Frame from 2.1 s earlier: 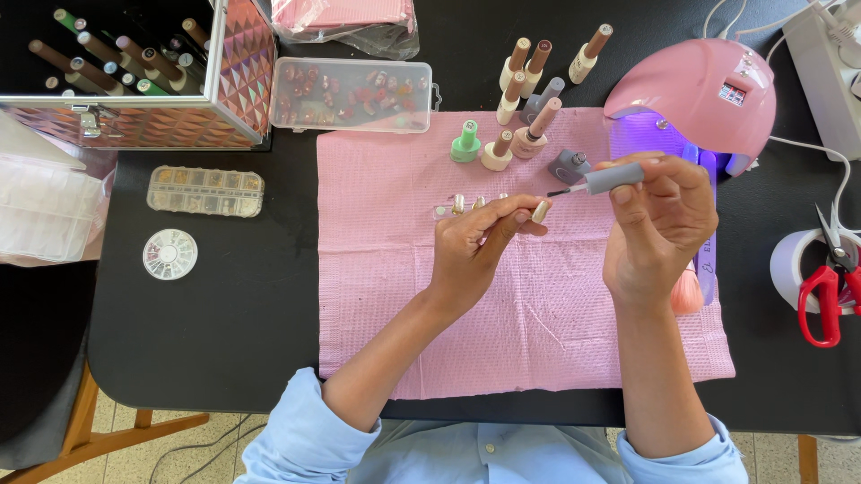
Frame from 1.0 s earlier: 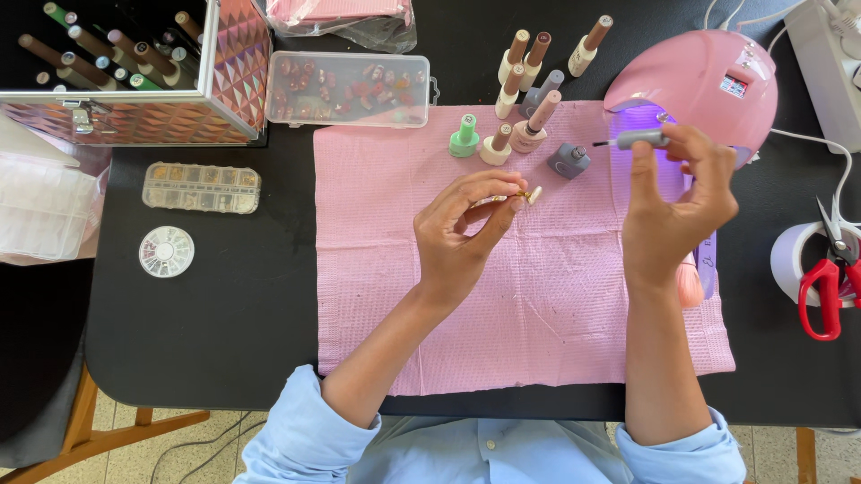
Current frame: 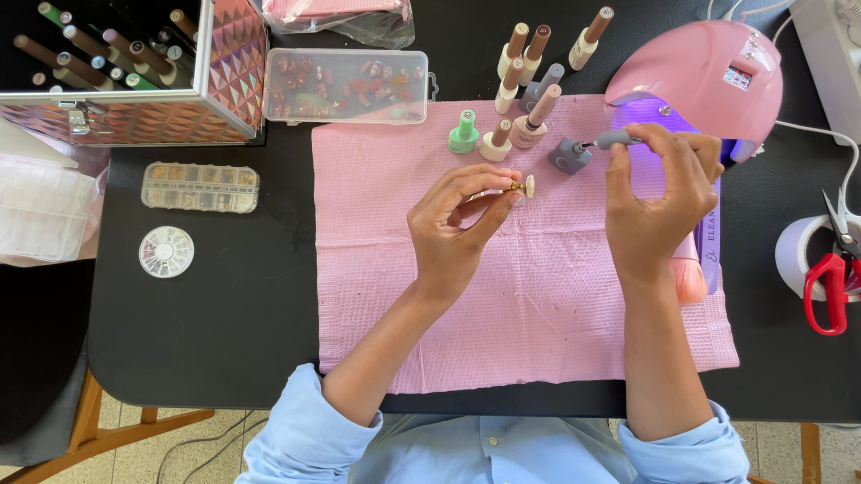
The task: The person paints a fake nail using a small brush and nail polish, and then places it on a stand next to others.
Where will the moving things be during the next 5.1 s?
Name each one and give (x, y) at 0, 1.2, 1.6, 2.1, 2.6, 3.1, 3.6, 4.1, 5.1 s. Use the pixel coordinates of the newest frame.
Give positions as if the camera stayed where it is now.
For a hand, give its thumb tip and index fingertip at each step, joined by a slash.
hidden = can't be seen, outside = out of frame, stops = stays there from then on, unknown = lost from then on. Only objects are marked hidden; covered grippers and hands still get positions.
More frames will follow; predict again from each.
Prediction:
fake nail on gold holder: (527, 187) (518, 181) (516, 178) (518, 178) (517, 179) (514, 178) (513, 177) (514, 177) (519, 181)
gray polish brush cap: (616, 138) (561, 156) (554, 159) (565, 157) (577, 155) (563, 158) (581, 153) (582, 153) (597, 164)
dark gray square polish bottle: (569, 157) (542, 167) (541, 174) stops
right hand: (619, 139)/(629, 130) (543, 173)/(567, 129) (549, 166)/(564, 141) (561, 160)/(576, 148) (571, 157)/(589, 147) (559, 161)/(570, 149) (579, 157)/(593, 145) (579, 155)/(596, 144) (598, 172)/(625, 149)

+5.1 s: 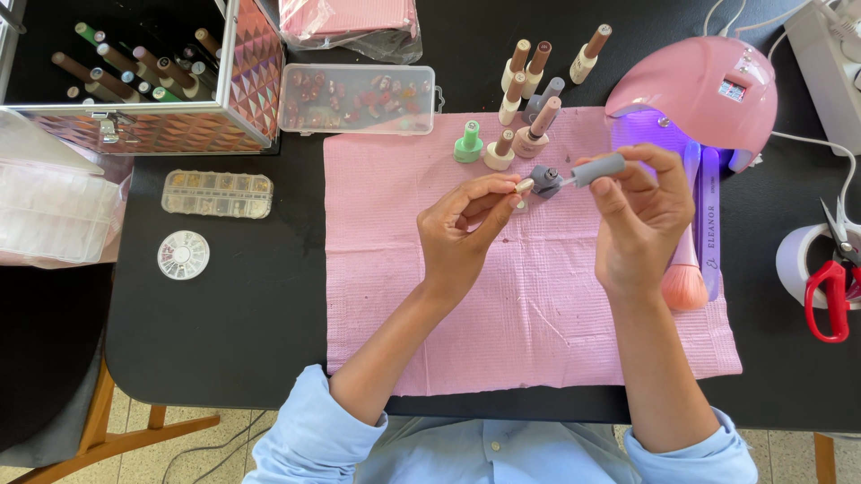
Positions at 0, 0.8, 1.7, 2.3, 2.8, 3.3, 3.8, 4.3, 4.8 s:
fake nail on gold holder: (523, 186) (555, 153) (561, 150) (555, 150) (552, 156) (501, 158) (500, 164) (491, 164) (487, 184)
gray polish brush cap: (597, 169) (641, 151) (622, 145) (620, 148) (587, 154) (571, 160) (558, 164) (561, 160) (565, 158)
left hand: (517, 201)/(514, 185) (549, 173)/(545, 168) (557, 173)/(553, 161) (552, 169)/(551, 159) (541, 181)/(538, 167) (497, 178)/(492, 167) (497, 181)/(491, 164) (488, 176)/(480, 157) (482, 196)/(464, 158)
right hand: (598, 177)/(624, 155) (632, 153)/(674, 143) (614, 148)/(653, 135) (613, 149)/(650, 137) (580, 159)/(601, 141) (571, 163)/(582, 146) (554, 176)/(563, 146) (555, 188)/(588, 123) (560, 177)/(570, 160)

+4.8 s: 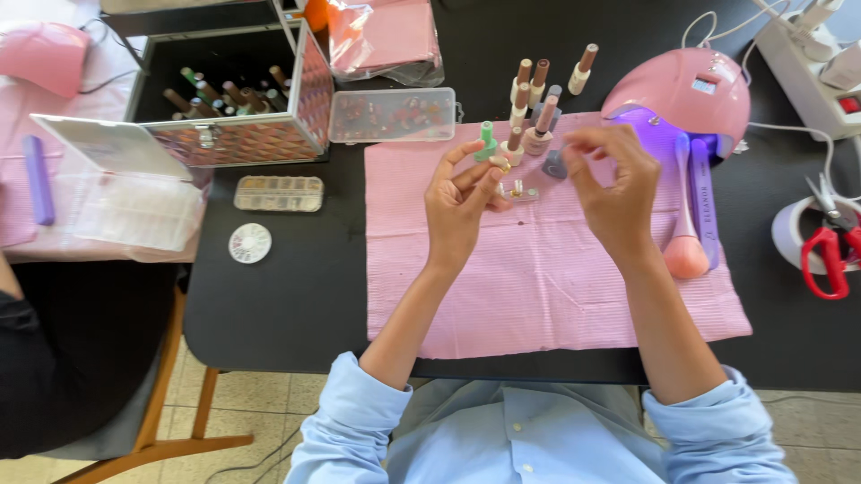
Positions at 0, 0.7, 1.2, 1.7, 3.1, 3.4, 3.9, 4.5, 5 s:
fake nail on gold holder: (500, 163) (513, 179) (537, 177) (533, 183) (547, 200) (542, 205) stops
clear nail stand with fake nails: (510, 195) (504, 196) (500, 196) (498, 197) (504, 223) stops
left hand: (497, 171)/(481, 144) (506, 190)/(477, 143) (473, 190)/(430, 138) (472, 210)/(443, 147) (474, 229)/(454, 181) (474, 229)/(453, 183) (474, 230)/(454, 177) (474, 231)/(453, 174) (474, 232)/(454, 170)
right hand: (559, 151)/(565, 134) (510, 198)/(508, 178) (532, 189)/(536, 176) (530, 190)/(533, 180) (539, 216)/(542, 201) (536, 219)/(540, 206) (535, 220)/(537, 206) (532, 224)/(532, 210) (581, 193)/(573, 175)

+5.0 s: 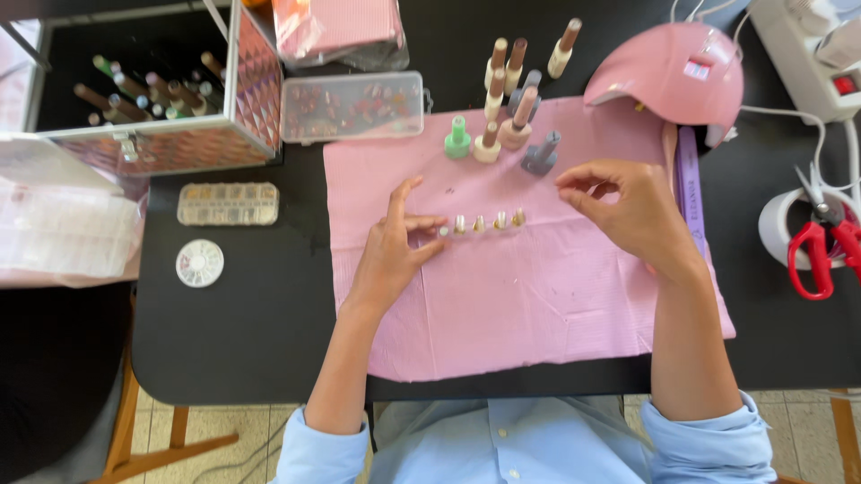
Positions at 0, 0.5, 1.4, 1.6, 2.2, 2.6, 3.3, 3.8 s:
lavender-gray capped polish bottle: (525, 90) (525, 90) (554, 132) stops
cream polish bottle with brown cap: (487, 144) (487, 144) (487, 144) (487, 144) (489, 145) (486, 143) (483, 130) (482, 123)
left hand: (450, 247)/(424, 179) (485, 128)/(479, 92) (504, 110)/(504, 76) (473, 94)/(476, 80) (486, 154)/(486, 132) (492, 154)/(489, 132) (480, 136)/(481, 118) (482, 133)/(478, 107)
right hand: (565, 203)/(556, 183) (560, 90)/(545, 59) (574, 135)/(557, 114) (555, 86)/(536, 70) (528, 130)/(524, 104) (514, 135)/(519, 104) (515, 121)/(506, 78) (523, 135)/(512, 91)

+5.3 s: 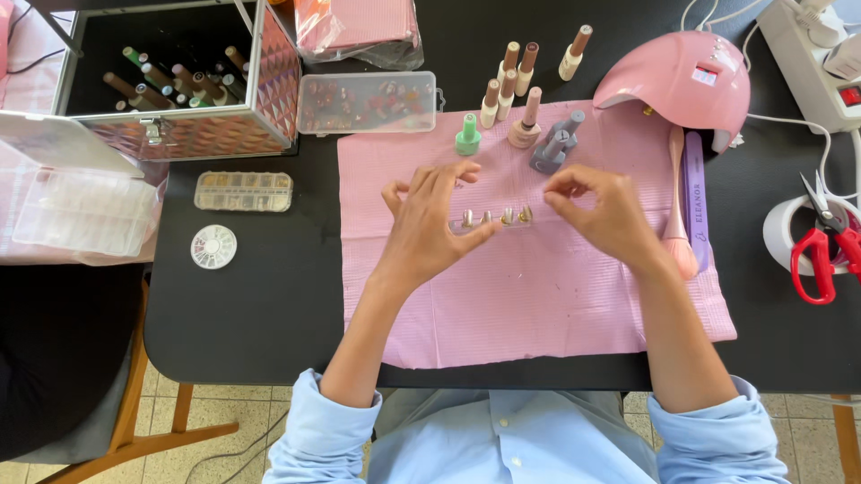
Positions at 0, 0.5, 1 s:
left hand: (500, 229)/(478, 172) (469, 239)/(452, 174) (469, 235)/(449, 171)
right hand: (548, 204)/(543, 195) (524, 228)/(524, 213) (523, 225)/(521, 211)

